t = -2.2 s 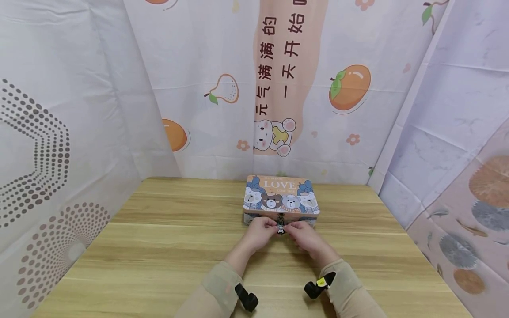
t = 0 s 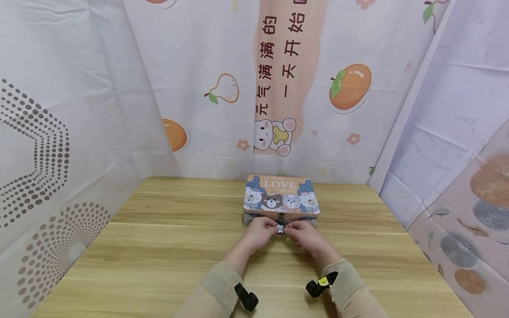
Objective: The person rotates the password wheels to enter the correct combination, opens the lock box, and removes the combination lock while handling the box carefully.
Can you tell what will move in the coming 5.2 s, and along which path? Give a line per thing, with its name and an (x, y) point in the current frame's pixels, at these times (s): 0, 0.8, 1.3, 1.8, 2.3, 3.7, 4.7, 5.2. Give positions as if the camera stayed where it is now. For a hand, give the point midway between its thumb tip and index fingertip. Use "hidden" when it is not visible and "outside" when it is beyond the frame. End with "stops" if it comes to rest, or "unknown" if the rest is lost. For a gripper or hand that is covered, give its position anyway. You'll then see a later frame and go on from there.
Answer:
right hand: (282, 233) (283, 233) (283, 233) (283, 234) (284, 234) (293, 227) (284, 231) (283, 232)

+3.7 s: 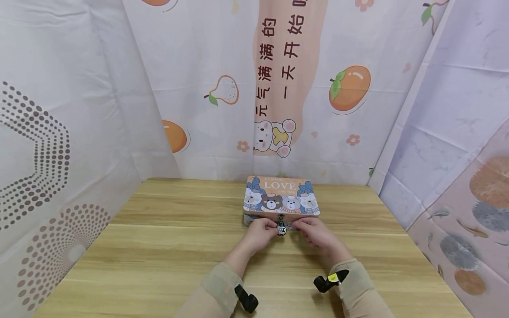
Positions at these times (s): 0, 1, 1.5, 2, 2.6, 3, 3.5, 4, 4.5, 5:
right hand: (293, 228) (284, 232) (283, 234) (284, 235) (283, 235) (283, 235) (284, 235) (285, 235) (291, 228) (294, 228)

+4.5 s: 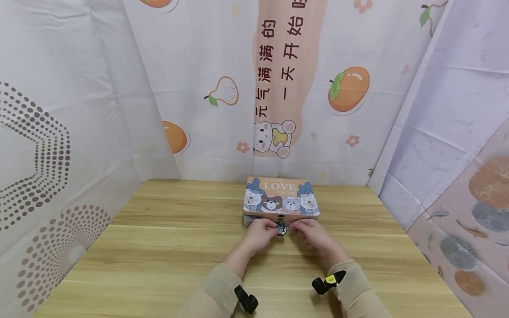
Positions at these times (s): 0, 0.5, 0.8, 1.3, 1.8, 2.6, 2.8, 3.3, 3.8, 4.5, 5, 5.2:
right hand: (291, 229) (294, 228) (291, 230) (286, 232) (284, 233) (283, 235) (283, 235) (283, 235) (282, 235) (284, 234) (291, 230) (293, 229)

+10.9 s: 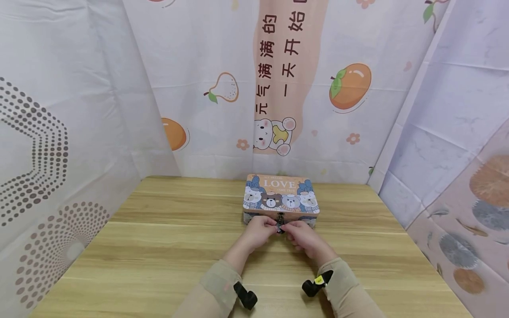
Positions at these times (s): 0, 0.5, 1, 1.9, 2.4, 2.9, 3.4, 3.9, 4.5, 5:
right hand: (280, 234) (280, 234) (280, 234) (287, 230) (281, 232) (278, 233) (281, 233) (282, 231) (288, 227) (289, 229)

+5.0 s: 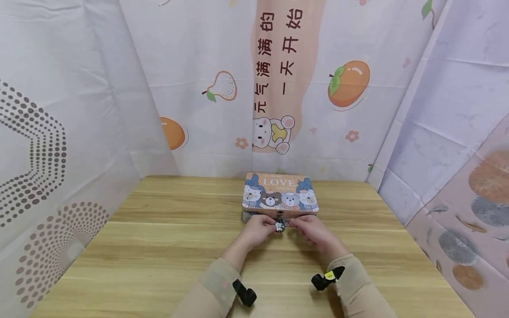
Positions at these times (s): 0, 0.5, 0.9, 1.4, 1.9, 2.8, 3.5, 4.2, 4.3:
right hand: (289, 227) (287, 231) (284, 234) (282, 235) stops

